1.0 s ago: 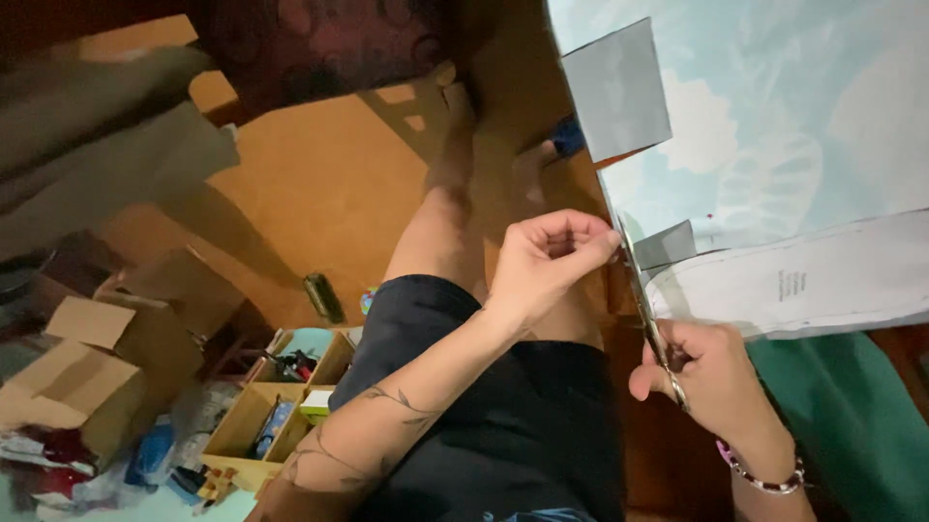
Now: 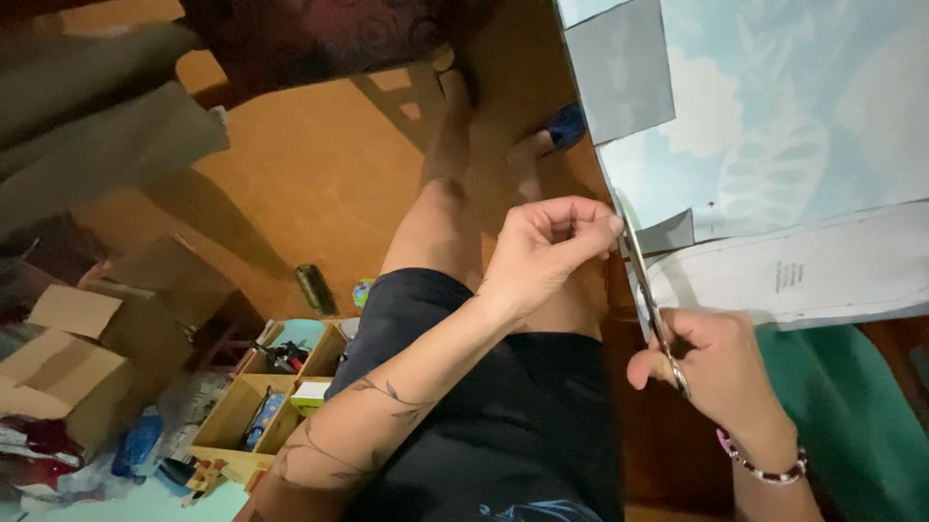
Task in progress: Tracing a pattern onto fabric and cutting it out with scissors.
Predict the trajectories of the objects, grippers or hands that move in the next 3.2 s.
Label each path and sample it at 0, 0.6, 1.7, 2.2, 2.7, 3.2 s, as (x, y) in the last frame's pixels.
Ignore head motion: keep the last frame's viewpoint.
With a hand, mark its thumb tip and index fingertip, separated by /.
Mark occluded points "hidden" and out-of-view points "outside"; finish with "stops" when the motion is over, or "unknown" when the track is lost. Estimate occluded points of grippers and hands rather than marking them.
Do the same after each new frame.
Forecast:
metal scissors: (649, 302) (648, 290) (639, 257) (641, 253) outside outside
thin dark gray fabric scrap: (621, 244) (621, 244) (624, 248) (619, 252) (613, 160) outside
left hand: (616, 222)/(617, 234) (616, 227)/(617, 235) (616, 230)/(617, 235) (620, 244)/(616, 244) (713, 155)/(715, 150) outside
right hand: (628, 371)/(662, 369) (619, 349)/(646, 359) (612, 326)/(644, 331) (613, 328)/(650, 341) outside/(892, 211) outside

